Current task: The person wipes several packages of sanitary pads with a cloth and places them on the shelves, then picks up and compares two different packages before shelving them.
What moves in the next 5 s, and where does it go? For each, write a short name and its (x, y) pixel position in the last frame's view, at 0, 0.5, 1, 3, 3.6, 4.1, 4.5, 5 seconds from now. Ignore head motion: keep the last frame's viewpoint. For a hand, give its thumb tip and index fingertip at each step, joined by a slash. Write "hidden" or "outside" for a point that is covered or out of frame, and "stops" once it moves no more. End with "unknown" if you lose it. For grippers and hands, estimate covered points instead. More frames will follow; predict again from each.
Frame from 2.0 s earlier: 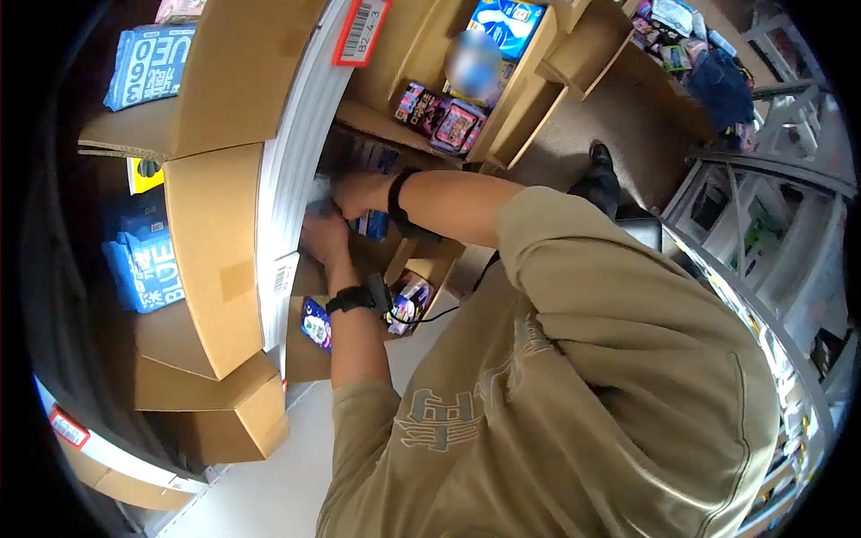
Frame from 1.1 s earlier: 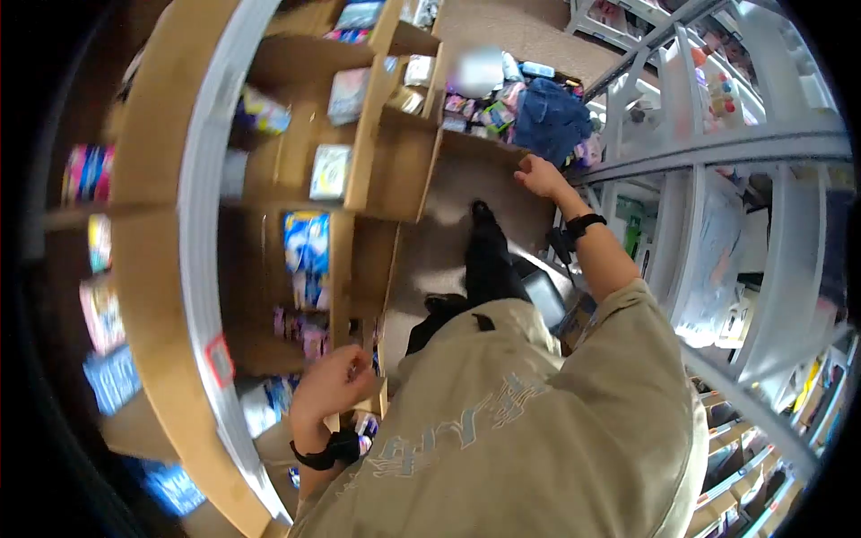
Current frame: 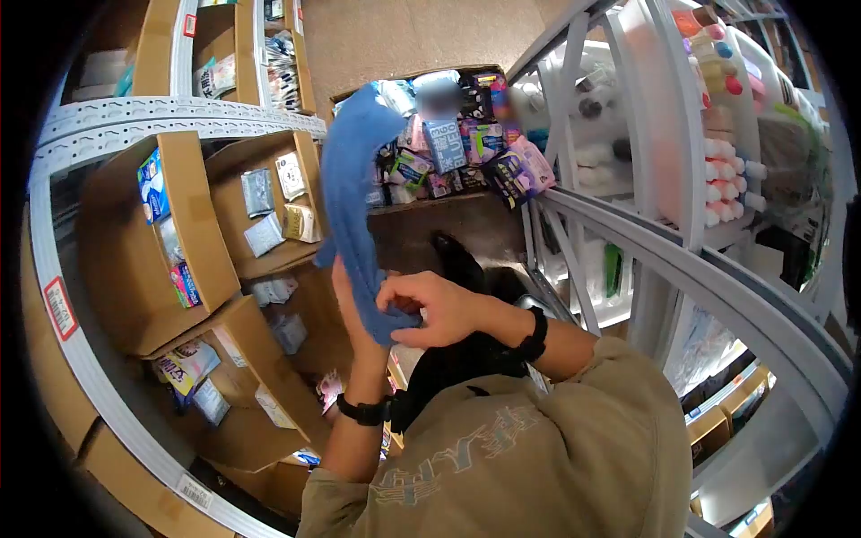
blue cloth: (352, 202) (394, 345) (397, 346) outside outside outside (390, 537) (403, 189)
black pad pack with gold oval and flowers: (511, 105) (477, 95) (450, 109) outside outside outside outside outside
left hand: (379, 278)/(366, 257) (350, 366)/(336, 357) (392, 378)/(366, 344) outside outside outside outside outside/(312, 530)
right hand: (401, 324)/(388, 298) (472, 109)/(503, 93) (456, 113)/(457, 106) outside outside outside outside (424, 210)/(434, 176)

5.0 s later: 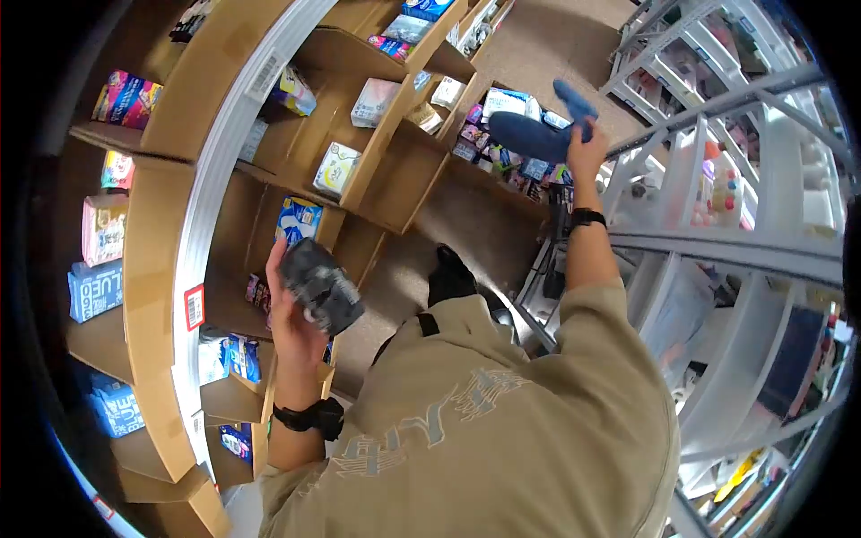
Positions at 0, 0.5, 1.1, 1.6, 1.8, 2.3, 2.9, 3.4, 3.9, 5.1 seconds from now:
blue cloth: (541, 132) (539, 154) stops
black pad pack with gold oval and flowers: (320, 285) (305, 270) (204, 524) outside (189, 532) (192, 530) (192, 527) (90, 385) (71, 294) (75, 238)
left hand: (282, 288)/(288, 239) (294, 282)/(253, 244) outside/(186, 523) outside outside (203, 537)/outside (196, 536)/(175, 527) (157, 453)/(154, 455) (151, 444)/(156, 452) (83, 266)/(56, 254)
right hand: (574, 126)/(585, 119) (333, 212)/(323, 183) (195, 524)/(168, 498) (189, 537)/(177, 527) (173, 528)/(165, 520) (175, 526)/(167, 518) (198, 526)/(165, 507) (99, 393)/(78, 367) (76, 300)/(60, 261) (89, 221)/(76, 157)

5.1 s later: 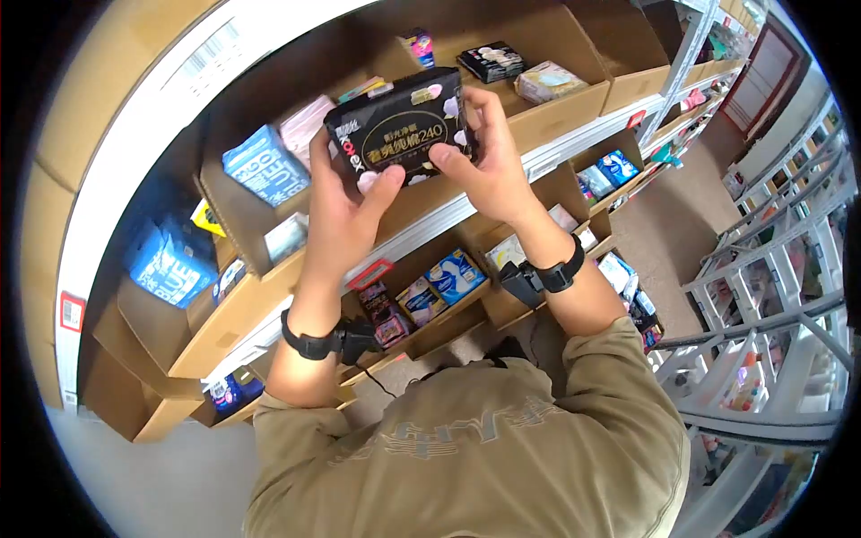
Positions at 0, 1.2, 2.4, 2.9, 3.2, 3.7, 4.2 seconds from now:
black pad pack with gold oval and flowers: (401, 132) (537, 99) (568, 67) (643, 65) (653, 68) (667, 139) (629, 186)
left hand: (404, 162)/(348, 109) (535, 73)/(503, 39) (564, 81)/(545, 54) (602, 103)/(592, 73) (624, 104)/(630, 79) (621, 127)/(631, 114) (586, 231)/(600, 219)
right hand: (434, 142)/(457, 88) (547, 157)/(560, 76) (590, 77)/(593, 63) (664, 77)/(659, 72) (674, 78)/(666, 75) (683, 142)/(677, 136) (646, 194)/(639, 189)

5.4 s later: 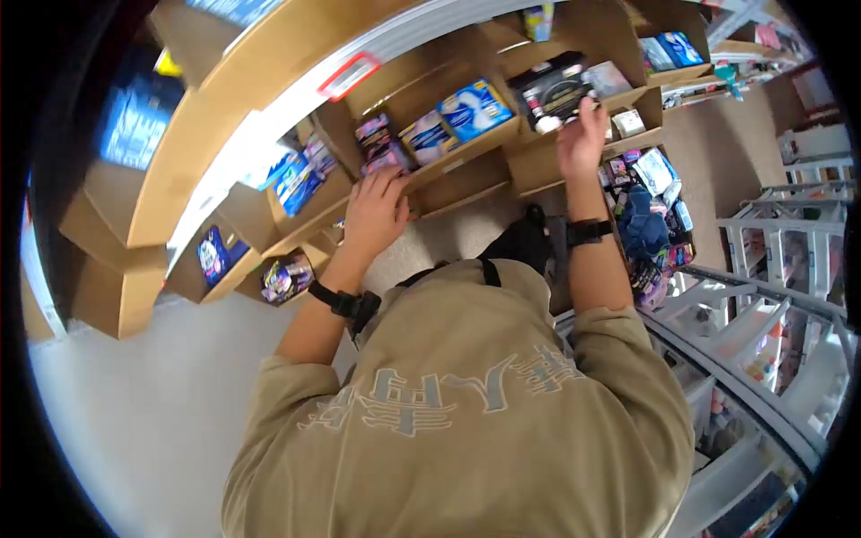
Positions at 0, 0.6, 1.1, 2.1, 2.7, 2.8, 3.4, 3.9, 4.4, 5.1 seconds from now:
black pad pack with gold oval and flowers: (554, 91) (477, 122) (424, 141) (247, 315) (281, 321) (301, 309) (330, 274) (356, 265) (405, 245) (476, 204)
left hand: (406, 197)/(410, 176) (387, 216)/(387, 191) (389, 213)/(373, 186) (243, 328)/(239, 318) (280, 333)/(277, 322) (296, 321)/(294, 310) (329, 285)/(325, 277) (355, 278)/(347, 268) (400, 258)/(398, 247) (470, 217)/(465, 202)
right hand: (587, 95)/(590, 88) (503, 121)/(510, 111) (447, 143)/(453, 115) (260, 281)/(239, 267) (287, 310)/(279, 290) (305, 305)/(298, 283) (351, 274)/(338, 258) (385, 247)/(372, 235) (412, 251)/(404, 234) (489, 210)/(489, 196)

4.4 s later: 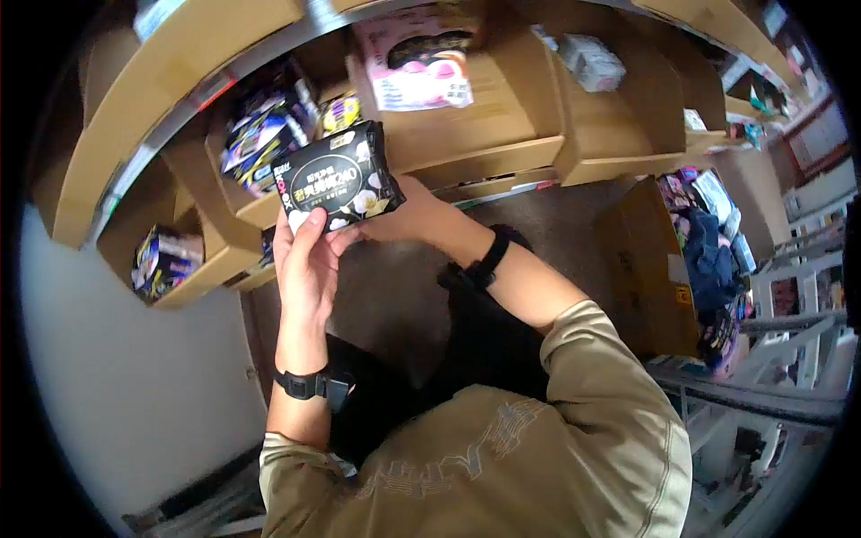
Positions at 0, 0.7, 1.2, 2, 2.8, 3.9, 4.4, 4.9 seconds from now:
black pad pack with gold oval and flowers: (336, 178) (523, 122) (608, 130) (626, 122) (656, 108) (548, 115) hidden hidden
left hand: (315, 206)/(320, 185) (509, 139)/(499, 114) (600, 141)/(592, 117) (630, 128)/(609, 103) (659, 113)/(640, 93) (512, 115)/(506, 80) unknown
right hand: (353, 225)/(346, 185) (526, 178)/(529, 150) (619, 173)/(633, 150) (677, 140)/(686, 129) (651, 119)/(671, 114) (575, 141)/(591, 70) unknown

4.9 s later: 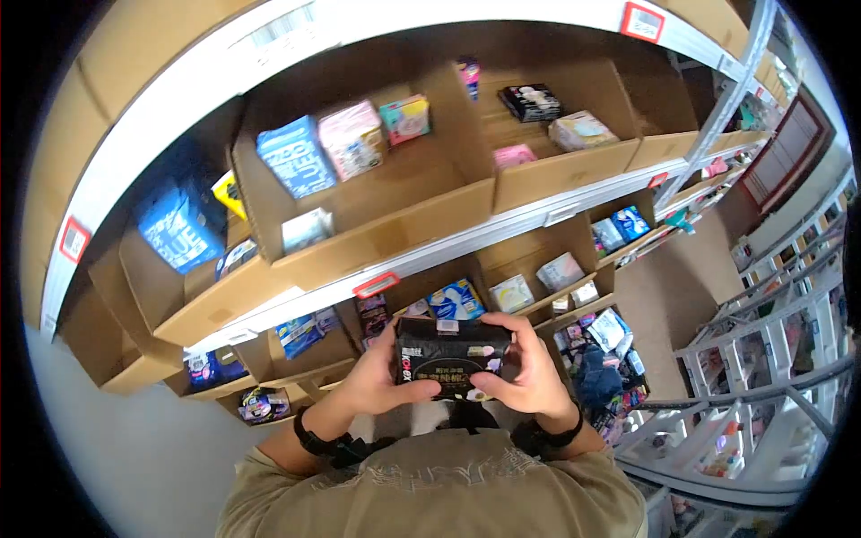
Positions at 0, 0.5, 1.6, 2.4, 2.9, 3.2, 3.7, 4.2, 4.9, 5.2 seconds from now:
black pad pack with gold oval and flowers: (452, 358) (339, 216) (358, 169) (266, 189) (265, 194) (268, 196) (265, 193) (263, 197) (264, 195) (264, 189)
black pad pack with cotton boll picture: (530, 102) (530, 102) (525, 88) (363, 150) (360, 159) (361, 162) (354, 157) (353, 165) (353, 166) (361, 153)
left hand: (437, 389)/(430, 320) (313, 233)/(309, 190) (315, 172)/(313, 145) (226, 190)/(224, 176) (189, 210)/(220, 159) (209, 200)/(218, 162) (208, 197)/(218, 160) (206, 198)/(216, 162) (208, 198)/(217, 162) (238, 210)/(214, 172)
right hand: (470, 377)/(483, 316) (523, 142)/(528, 102) (558, 104)/(522, 58) (400, 171)/(367, 113) (393, 182)/(381, 105) (392, 189)/(391, 88) (379, 195)/(373, 89) (385, 167)/(371, 100) (381, 151)/(374, 94) (389, 142)/(397, 108)

